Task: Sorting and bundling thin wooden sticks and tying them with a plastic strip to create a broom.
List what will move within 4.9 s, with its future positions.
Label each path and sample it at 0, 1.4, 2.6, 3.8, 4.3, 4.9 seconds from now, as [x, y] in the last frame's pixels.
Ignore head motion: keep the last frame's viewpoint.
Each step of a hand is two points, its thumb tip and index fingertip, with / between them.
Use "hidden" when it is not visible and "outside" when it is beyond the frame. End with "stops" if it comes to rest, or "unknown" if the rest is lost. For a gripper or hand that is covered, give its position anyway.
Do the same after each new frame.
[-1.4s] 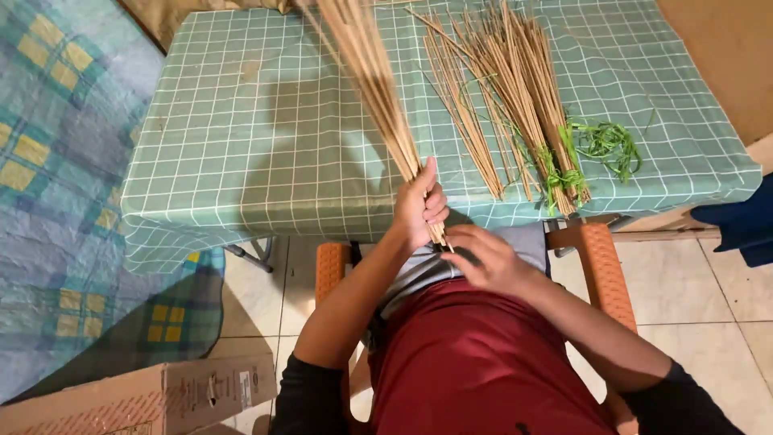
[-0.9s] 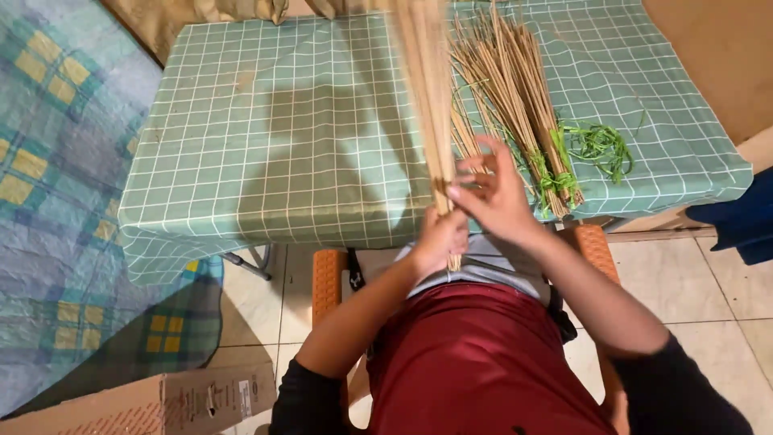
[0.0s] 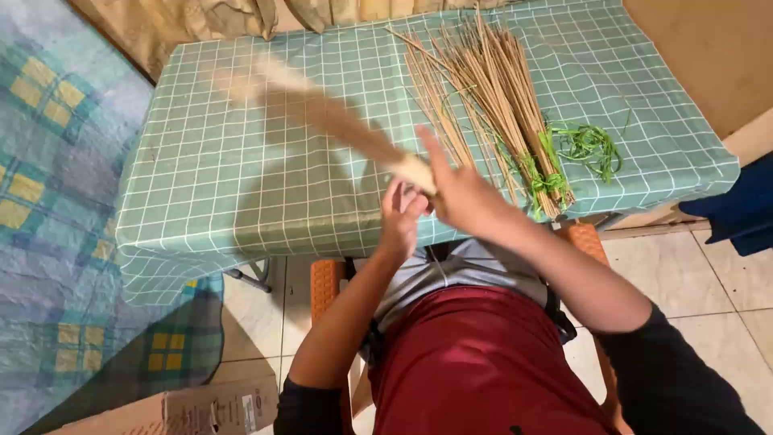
bundle of thin wooden sticks: [344, 124] [340, 207] [344, 207] [334, 200] [337, 193] [317, 187]
green plastic strip: hidden hidden [582, 134] hidden [495, 198] [518, 169]
left hand: [427, 196]/[420, 179] [427, 186]/[436, 191] [451, 205]/[459, 212] [460, 206]/[466, 218] [472, 214]/[470, 220] [450, 206]/[454, 215]
right hand: [429, 194]/[415, 136] [514, 204]/[502, 160] [591, 151]/[586, 141] [502, 175]/[489, 180] [487, 209]/[466, 186] [585, 103]/[586, 115]

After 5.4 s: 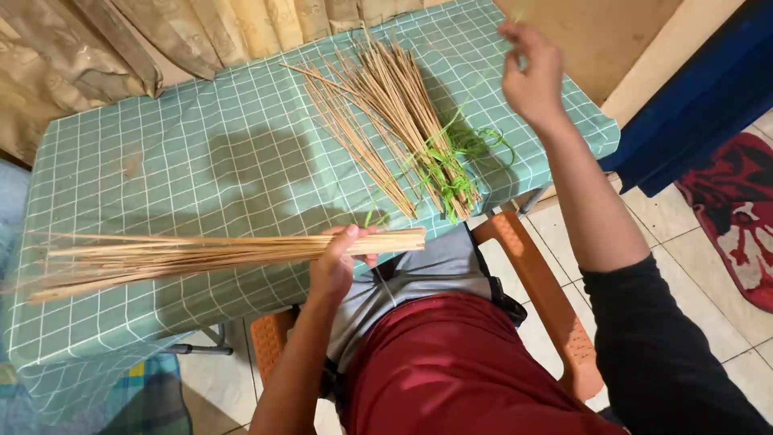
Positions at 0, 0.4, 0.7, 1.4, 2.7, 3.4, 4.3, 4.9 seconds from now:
bundle of thin wooden sticks: [230, 253] [221, 256] [204, 239] [263, 249] [281, 248] [247, 265] [201, 282] [211, 268]
green plastic strip: [435, 137] [377, 179] [400, 180] [387, 252] [397, 261] [347, 225] [333, 223] [331, 217]
left hand: [358, 231]/[368, 237] [349, 221]/[352, 207] [324, 215]/[334, 212] [351, 216]/[365, 214] [347, 217]/[363, 221] [326, 210]/[341, 208] [308, 206]/[321, 205] [310, 205]/[322, 206]
right hand: [512, 53]/[503, 24] [426, 113]/[419, 99] [399, 136]/[409, 109] [391, 230]/[383, 210] [407, 182]/[398, 186] [374, 247]/[363, 245] [371, 256]/[352, 260] [355, 270]/[354, 276]

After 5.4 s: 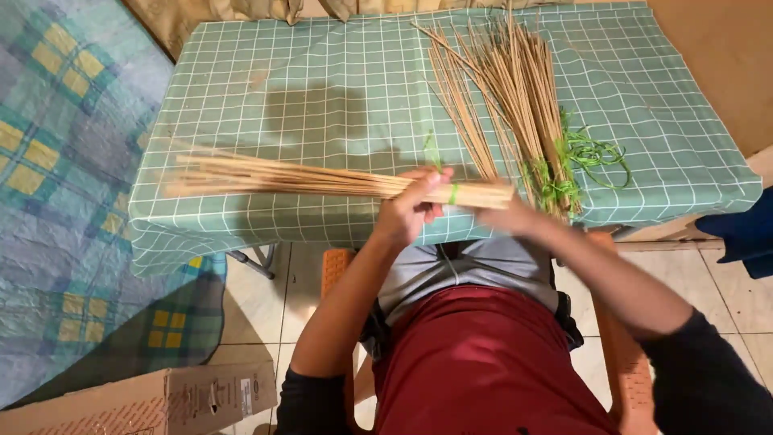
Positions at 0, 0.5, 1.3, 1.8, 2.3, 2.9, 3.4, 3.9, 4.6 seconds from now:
bundle of thin wooden sticks: [338, 182] [324, 194] [351, 188] [288, 197] [297, 193] [288, 155] [359, 192] [352, 200] [353, 201]
green plastic strip: [453, 193] [467, 208] [460, 222] [438, 181] [447, 186] [439, 203] [459, 195] [472, 196] [482, 204]
left hand: [438, 179]/[448, 181] [453, 195]/[461, 201] [434, 204]/[448, 213] [425, 174]/[420, 140] [433, 179]/[410, 130] [426, 183]/[411, 139] [434, 186]/[434, 170] [453, 176]/[453, 180] [464, 190]/[469, 183]
right hand: [461, 206]/[453, 204] [487, 171]/[483, 171] [481, 182]/[492, 195] [485, 188]/[474, 190] [497, 151]/[479, 155] [491, 198]/[494, 207] [500, 127]/[495, 132] [492, 124]/[482, 126] [511, 137]/[499, 144]

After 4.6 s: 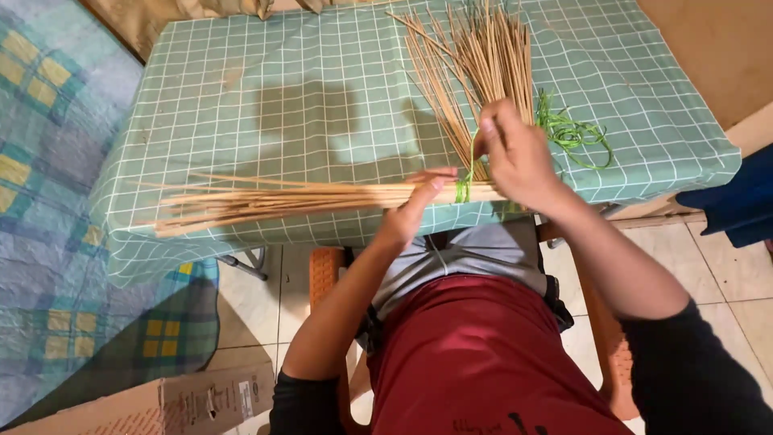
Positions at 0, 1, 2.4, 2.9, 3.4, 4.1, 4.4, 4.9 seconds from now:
bundle of thin wooden sticks: [332, 197] [321, 181] [312, 191] [327, 197] [288, 205] [307, 206] [279, 193] [301, 209]
green plastic strip: [463, 191] [485, 181] [459, 188] [452, 205] [425, 174] [430, 180] [439, 192] [447, 182]
left hand: [444, 179]/[449, 170] [468, 218]/[465, 207] [438, 170]/[422, 155] [430, 203]/[412, 145] [400, 167]/[377, 134] [397, 176]/[390, 139] [416, 187]/[412, 150] [430, 181]/[417, 140]
right hand: [487, 121]/[476, 129] [494, 128]/[485, 134] [475, 154]/[471, 151] [478, 153]/[462, 156] [446, 222]/[430, 222] [437, 201]/[435, 207] [470, 173]/[465, 177] [471, 188]/[461, 195]

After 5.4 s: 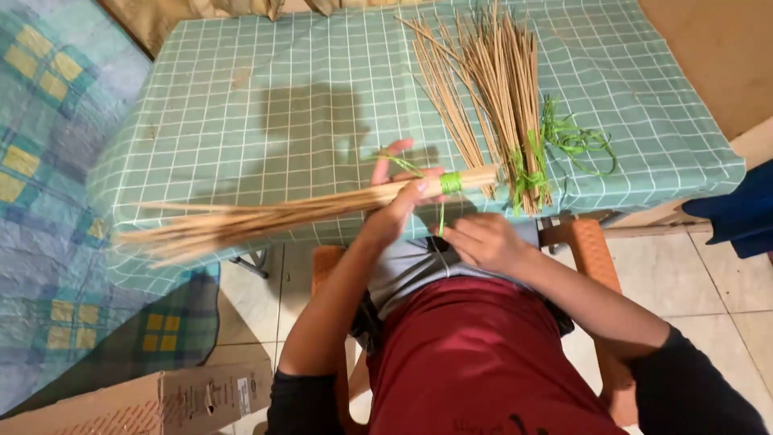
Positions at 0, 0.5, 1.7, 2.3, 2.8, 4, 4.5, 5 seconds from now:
bundle of thin wooden sticks: [314, 209] [310, 182] [310, 187] [309, 190] [302, 195] [287, 188] [296, 169] [300, 160]
green plastic strip: [449, 182] [457, 198] [455, 179] [461, 193] [472, 189] [460, 193] [443, 195] [449, 200]
left hand: [428, 184]/[410, 144] [438, 190]/[432, 183] [437, 180]/[434, 173] [450, 195]/[447, 187] [442, 184]/[440, 181] [448, 182]/[437, 184] [432, 171]/[425, 179] [432, 176]/[422, 179]
right hand: [454, 231]/[443, 231] [452, 205]/[443, 205] [447, 195]/[455, 186] [449, 193]/[451, 187] [446, 193]/[447, 189] [456, 194]/[454, 193] [459, 202]/[462, 192] [475, 202]/[476, 190]

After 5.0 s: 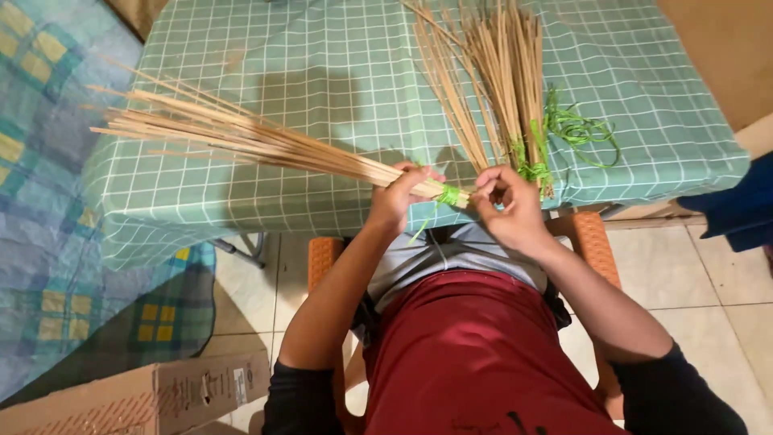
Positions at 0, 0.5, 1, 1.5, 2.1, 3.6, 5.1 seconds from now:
bundle of thin wooden sticks: [296, 151] [324, 139] [542, 64] [536, 77] [523, 88] [523, 88] [517, 85]
green plastic strip: [451, 196] [487, 218] [572, 146] [567, 152] [549, 150] [549, 150] [541, 159]
single thin wooden stick: hidden hidden hidden hidden hidden [379, 122] [399, 88]
left hand: [431, 168]/[421, 172] [454, 193]/[450, 186] [418, 167]/[420, 156] [421, 167]/[421, 159] [418, 164]/[419, 159] [410, 163]/[427, 165] [395, 159]/[415, 166]
right hand: [475, 196]/[477, 184] [463, 233]/[460, 189] [539, 172]/[543, 144] [514, 172]/[528, 144] [504, 183]/[493, 163] [461, 199]/[451, 184] [490, 182]/[496, 187]

